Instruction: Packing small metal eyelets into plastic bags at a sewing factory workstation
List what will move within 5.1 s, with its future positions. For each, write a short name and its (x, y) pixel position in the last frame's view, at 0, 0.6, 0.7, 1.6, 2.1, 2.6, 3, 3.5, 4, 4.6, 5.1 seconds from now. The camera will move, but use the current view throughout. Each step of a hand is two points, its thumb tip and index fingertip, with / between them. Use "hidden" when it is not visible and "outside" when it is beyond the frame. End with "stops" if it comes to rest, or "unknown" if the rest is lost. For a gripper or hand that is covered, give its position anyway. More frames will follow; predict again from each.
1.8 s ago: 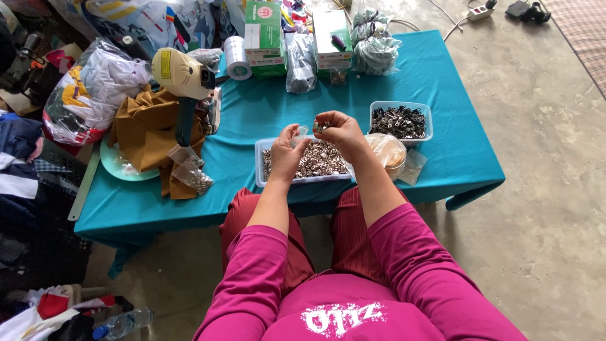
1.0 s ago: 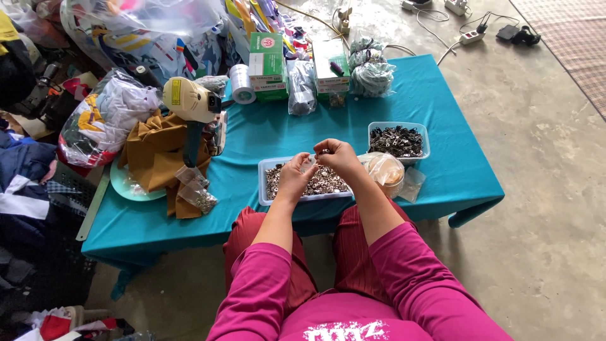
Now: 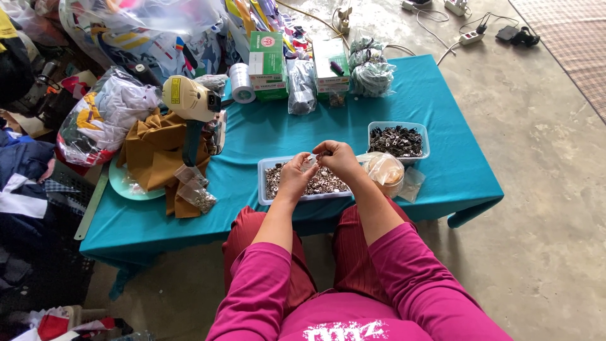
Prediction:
small clear zip bag with eyelets: (309, 163) (310, 162) (310, 160) (307, 162) (308, 156) (295, 153) (291, 152) (285, 150) (285, 149) (295, 153) (299, 154)
pinch of metal eyelets: hidden hidden hidden hidden hidden hidden hidden hidden (318, 167) (321, 149) (321, 140)
left hand: (318, 168)/(312, 155) (319, 166)/(315, 153) (319, 167)/(316, 153) (318, 164)/(311, 154) (318, 161)/(312, 147) (301, 153)/(295, 144) (297, 151)/(288, 142) (294, 151)/(282, 142) (295, 150)/(283, 142) (306, 155)/(294, 144) (313, 159)/(301, 145)
right hand: (320, 161)/(312, 150) (322, 157)/(310, 153) (322, 156)/(309, 153) (325, 163)/(312, 160) (315, 157)/(312, 155) (315, 169)/(307, 161) (309, 190)/(302, 175) (319, 175)/(311, 173) (313, 161)/(313, 156) (321, 152)/(321, 140) (320, 145)/(317, 133)

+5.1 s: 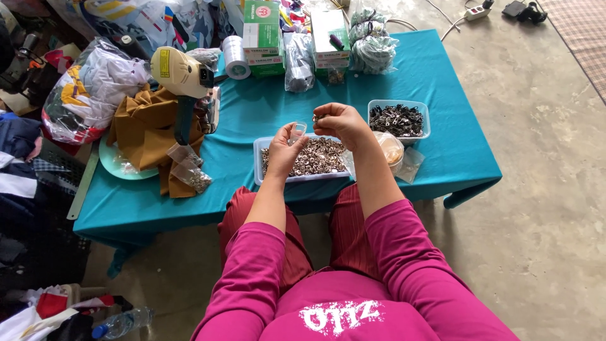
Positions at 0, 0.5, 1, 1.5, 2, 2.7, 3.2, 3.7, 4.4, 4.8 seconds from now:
pinch of metal eyelets: (319, 117) (316, 122) (312, 121) (309, 120) (309, 119) (307, 122) (308, 123) (308, 122) (308, 123) hidden
right hand: (318, 123)/(315, 110) (318, 125)/(313, 115) (315, 126)/(309, 115) (312, 125)/(303, 114) (309, 125)/(300, 118) (309, 124)/(301, 119) (310, 126)/(300, 123) stops

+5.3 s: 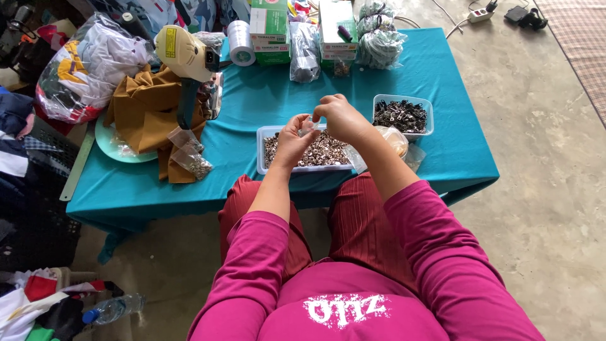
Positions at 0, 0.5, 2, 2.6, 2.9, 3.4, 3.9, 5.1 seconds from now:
small clear zip bag with eyelets: (308, 126) (317, 124) (309, 140) (236, 133) (212, 139) (201, 148) stops
left hand: (323, 132)/(315, 117) (328, 138)/(323, 120) (306, 135)/(310, 134) (232, 129)/(231, 126) (208, 138)/(207, 134) (196, 145)/(185, 138) (229, 127)/(200, 114) (305, 137)/(304, 124)
right hand: (332, 120)/(317, 124) (321, 117)/(319, 115) (311, 131)/(314, 129) (314, 128)/(314, 119) (318, 131)/(317, 123) (336, 138)/(338, 125) (350, 141)/(349, 136) (365, 120)/(360, 119)

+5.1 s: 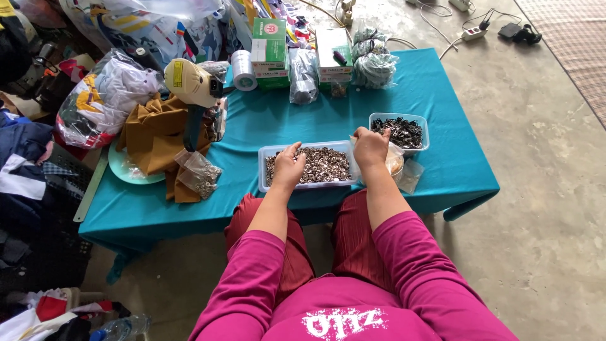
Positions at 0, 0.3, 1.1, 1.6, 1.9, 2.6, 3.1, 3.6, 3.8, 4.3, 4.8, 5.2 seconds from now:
small clear zip bag: (354, 156) (348, 148) (336, 132) (302, 150) (300, 157) (310, 165) (313, 164) (307, 164) (307, 164) (307, 165) (309, 170) (312, 169)
pack of empty clear bags: (356, 166) (352, 159) (338, 139) (339, 144) stops
left hand: (303, 155)/(302, 143) (303, 155)/(302, 144) (307, 145)/(309, 140) (290, 141)/(295, 139) (293, 146)/(295, 142) (307, 148)/(312, 149) (312, 152)/(315, 150) (311, 154)/(308, 157) (311, 155)/(309, 159) (309, 158)/(308, 162) (312, 160)/(309, 166) (310, 162)/(316, 162)
right hand: (360, 137)/(356, 136) (351, 135)/(358, 138) (338, 129)/(340, 129) (302, 164)/(300, 164) (301, 172)/(298, 169) (316, 144)/(316, 147) (319, 142)/(318, 143) (310, 152)/(306, 149) (311, 152)/(308, 148) (310, 156)/(309, 156) (311, 161)/(310, 159) (313, 159)/(312, 157)

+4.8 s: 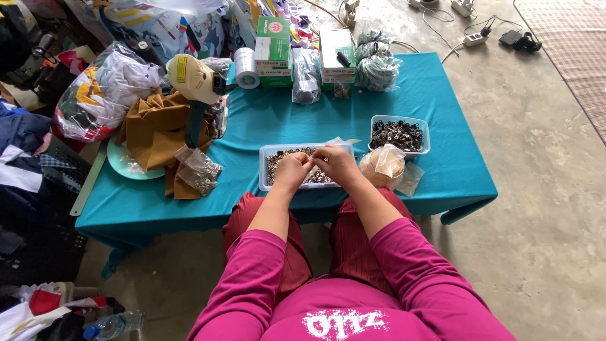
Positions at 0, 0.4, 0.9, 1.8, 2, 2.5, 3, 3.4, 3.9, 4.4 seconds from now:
small clear zip bag: (311, 169) (314, 167) (313, 169) (304, 181) (301, 184) (309, 188) (311, 181) (307, 174) (306, 165) (305, 164)
left hand: (314, 158)/(310, 164) (312, 160)/(318, 160) (313, 160)/(320, 160) (324, 158)/(327, 165) (326, 167)/(328, 171) (324, 181)/(326, 178) (326, 178)/(325, 175) (320, 166)/(320, 164) (313, 153)/(316, 152) (313, 152)/(314, 150)
right hand: (313, 159)/(312, 157) (315, 157)/(313, 155) (317, 162)/(315, 160) (325, 148)/(316, 171) (327, 147)/(316, 178) (319, 159)/(320, 188) (321, 151)/(317, 175) (332, 133)/(326, 140) (311, 179)/(309, 164) (311, 176)/(312, 164)

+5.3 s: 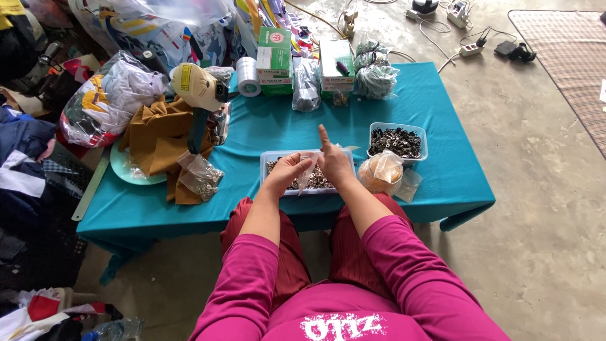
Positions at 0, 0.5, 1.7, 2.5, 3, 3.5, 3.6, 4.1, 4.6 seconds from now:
left hand: (314, 160)/(314, 157) (314, 159)/(315, 156) (312, 160)/(311, 154) (315, 171)/(305, 154) stops
right hand: (319, 156)/(322, 125) (311, 180)/(315, 168) (324, 173)/(318, 171) (315, 159)/(316, 154) (312, 162)/(315, 155) (317, 165)/(318, 155) (317, 163)/(319, 154) stops

